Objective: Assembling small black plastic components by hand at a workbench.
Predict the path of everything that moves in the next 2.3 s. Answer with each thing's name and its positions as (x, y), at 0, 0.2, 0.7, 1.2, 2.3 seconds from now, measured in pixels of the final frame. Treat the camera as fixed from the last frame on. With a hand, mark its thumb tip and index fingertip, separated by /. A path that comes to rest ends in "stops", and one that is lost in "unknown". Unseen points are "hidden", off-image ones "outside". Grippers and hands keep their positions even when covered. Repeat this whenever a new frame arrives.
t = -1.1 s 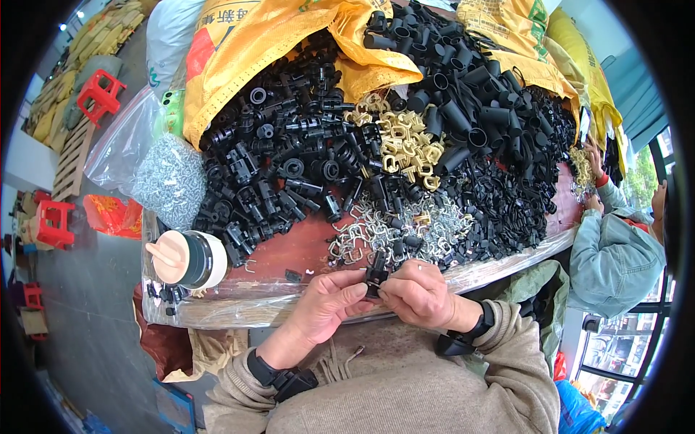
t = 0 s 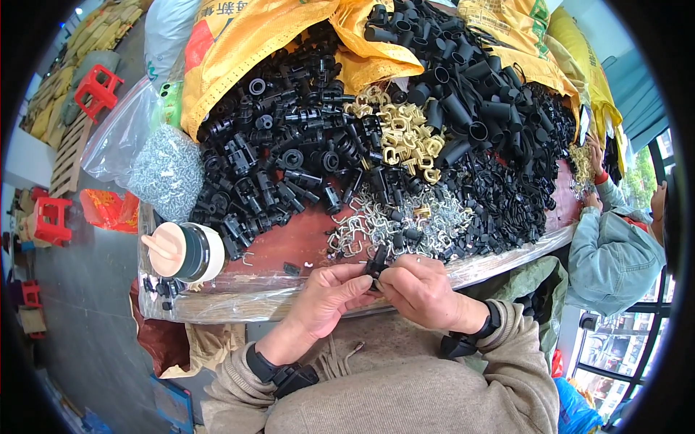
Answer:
black plastic valve body: (377, 267) (376, 267) (373, 259) (360, 261) (366, 265)
left hand: (365, 279)/(375, 266) (363, 278)/(376, 268) (358, 271)/(372, 258) (351, 278)/(365, 260) (352, 274)/(355, 259)
right hand: (387, 282)/(392, 282) (385, 282)/(389, 270) (392, 248)/(379, 239) (373, 246)/(370, 247) (377, 277)/(379, 265)

